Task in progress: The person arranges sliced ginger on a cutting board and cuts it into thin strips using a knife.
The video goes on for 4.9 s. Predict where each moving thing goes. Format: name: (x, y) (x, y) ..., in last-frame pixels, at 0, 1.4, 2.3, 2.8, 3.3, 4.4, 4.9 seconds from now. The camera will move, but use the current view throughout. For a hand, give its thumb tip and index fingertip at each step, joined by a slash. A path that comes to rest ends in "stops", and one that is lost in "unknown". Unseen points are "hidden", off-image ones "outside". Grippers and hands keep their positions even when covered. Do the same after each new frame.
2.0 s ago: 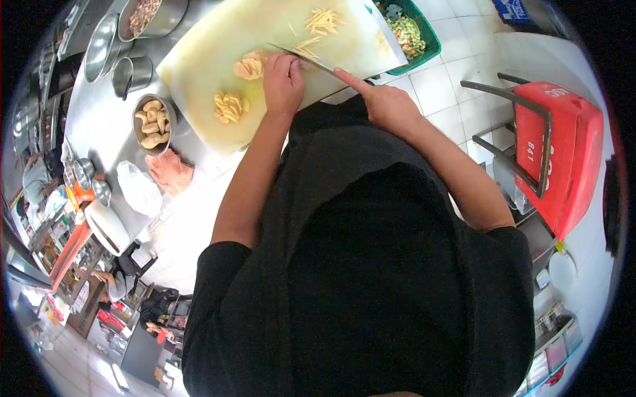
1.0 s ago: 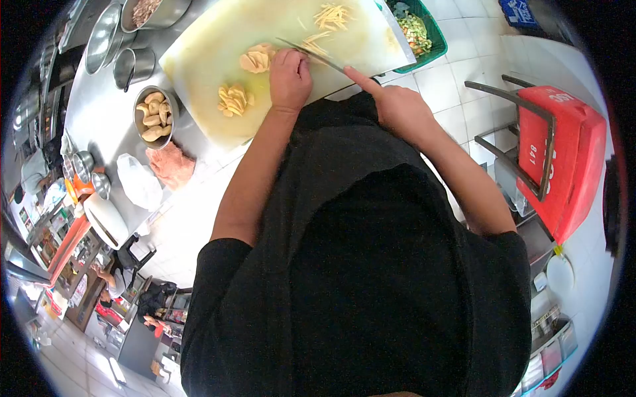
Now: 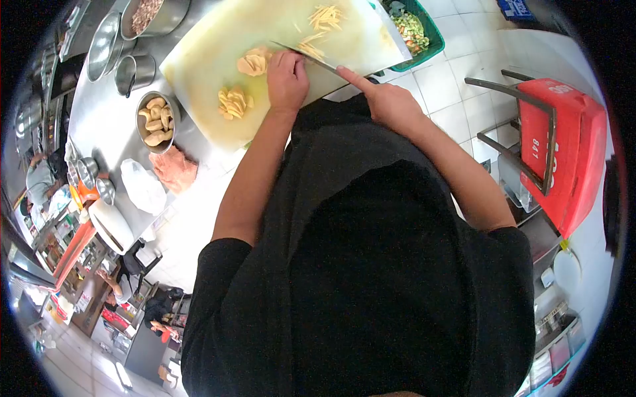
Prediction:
kitchen knife: (318, 62) (335, 54) (321, 50) (321, 50) (325, 51) (328, 55) (332, 59)
left hand: (300, 61)/(300, 59) (314, 54)/(311, 53) (312, 54)/(310, 53) (312, 54)/(310, 54) (311, 53)/(311, 52) (306, 64)/(305, 61) (306, 60)/(304, 59)
right hand: (376, 101)/(342, 68) (388, 92)/(349, 54) (382, 90)/(342, 54) (379, 90)/(342, 55) (375, 80)/(345, 51) (387, 90)/(349, 59) (391, 91)/(350, 64)

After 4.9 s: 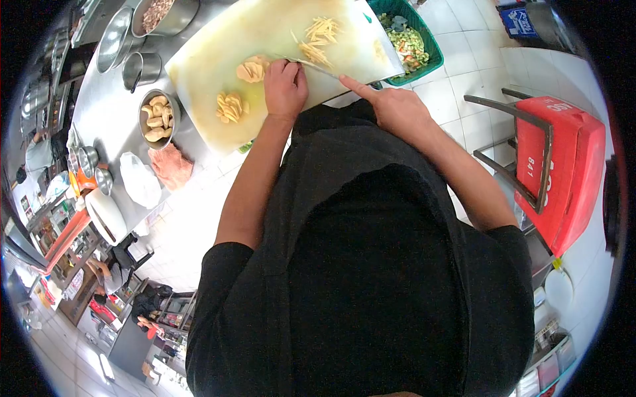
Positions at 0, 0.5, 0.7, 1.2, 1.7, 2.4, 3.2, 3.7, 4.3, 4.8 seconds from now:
kitchen knife: (324, 70) (322, 70) (319, 68) (336, 56) (348, 25) (403, 31) (360, 37) (329, 65) (330, 85) (358, 49)
pile of thin ginger strips: (322, 31) (322, 31) (322, 31) (324, 31) (331, 21) (317, 22) (317, 22) (317, 22) (317, 22) (323, 22)
left hand: (301, 70)/(299, 69) (301, 70)/(299, 70) (301, 70)/(300, 69) (298, 78)/(297, 75) (306, 77)/(300, 56) (327, 44)/(328, 16) (307, 62)/(308, 41) (271, 70)/(266, 53) (274, 63)/(263, 50) (288, 67)/(269, 54)
right hand: (380, 103)/(340, 75) (377, 101)/(336, 75) (374, 97)/(338, 73) (383, 78)/(353, 55) (392, 54)/(369, 21) (445, 55)/(428, 9) (407, 84)/(405, 42) (376, 101)/(363, 75) (372, 100)/(352, 86) (403, 77)/(384, 56)

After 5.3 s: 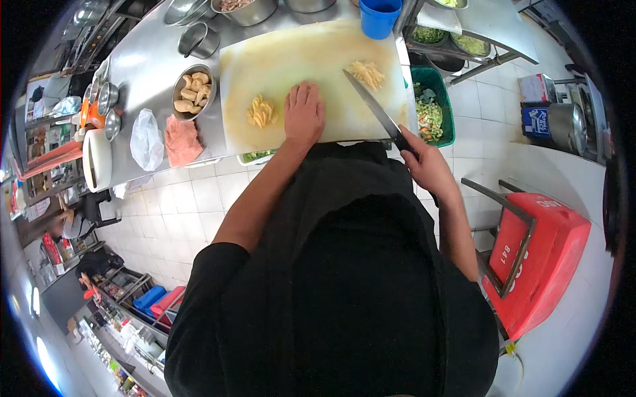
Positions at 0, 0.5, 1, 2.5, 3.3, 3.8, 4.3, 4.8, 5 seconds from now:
kitchen knife: (377, 109) (388, 105) (353, 105) (338, 109) (333, 110) (328, 105) (326, 102) (333, 113) (326, 105)
stack of pale ginger slices: (314, 86) (316, 99) (313, 99) (320, 105) stops
left hand: (321, 104)/(314, 84) (317, 109)/(312, 88) (311, 108)/(310, 96) (313, 103)/(315, 97) stops
right hand: (404, 152)/(401, 126) (408, 157)/(408, 131) (389, 145)/(378, 118) (376, 152)/(358, 121) (367, 160)/(350, 126) (361, 154)/(346, 120) (359, 149)/(342, 115) (371, 164)/(350, 128) (360, 150)/(344, 117)

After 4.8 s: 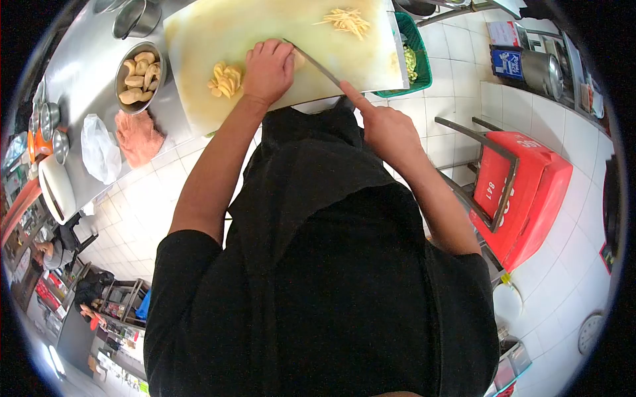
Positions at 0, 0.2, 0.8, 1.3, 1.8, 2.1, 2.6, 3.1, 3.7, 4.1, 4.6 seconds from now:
kitchen knife: (321, 67) (309, 59) (309, 57) (318, 66) (318, 66) (308, 60) (321, 70) (311, 61) (299, 53) (300, 52) (305, 55)
right hand: (372, 122)/(344, 83) (355, 107)/(332, 71) (355, 105)/(331, 69) (368, 115)/(342, 80) (371, 121)/(343, 80) (353, 108)/(333, 76) (374, 125)/(346, 84) (366, 116)/(338, 75) (349, 107)/(326, 70) (349, 106)/(327, 69) (361, 113)/(334, 71)

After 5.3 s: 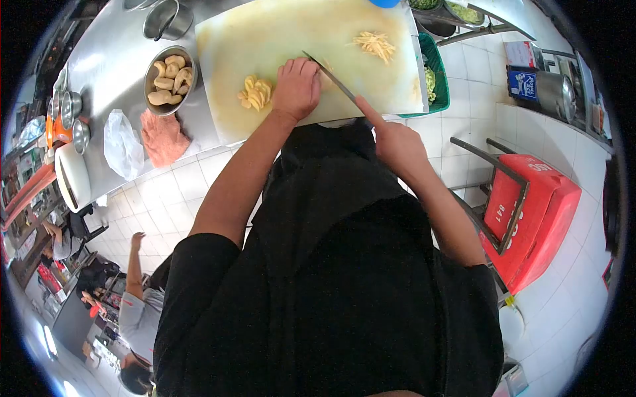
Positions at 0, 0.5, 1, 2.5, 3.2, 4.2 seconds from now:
kitchen knife: (337, 81) (332, 77) (330, 76) (333, 77) (335, 82) (355, 66)
right hand: (383, 138)/(361, 97) (381, 134)/(358, 93) (378, 127)/(355, 89) (379, 132)/(355, 91) (384, 137)/(358, 97) (388, 119)/(371, 79)

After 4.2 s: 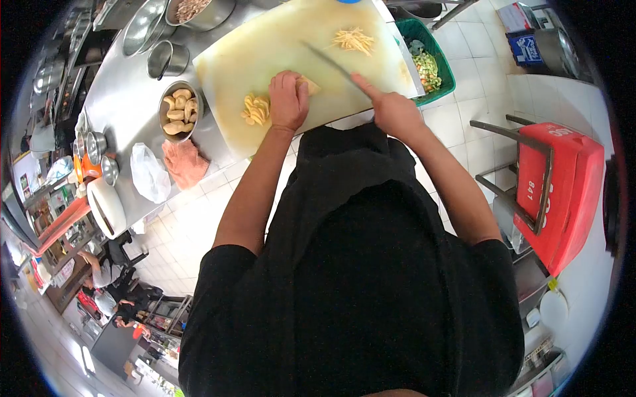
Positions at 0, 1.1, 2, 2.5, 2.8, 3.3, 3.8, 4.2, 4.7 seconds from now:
kitchen knife: (335, 66) (324, 76) (312, 80) (321, 88) stops
right hand: (380, 108)/(353, 73) (378, 123)/(351, 88) (360, 117)/(336, 90) (375, 131)/(345, 97) (378, 132)/(345, 96) (372, 126)/(341, 94) (378, 131)/(343, 96) (367, 123)/(338, 92) (371, 125)/(340, 93)

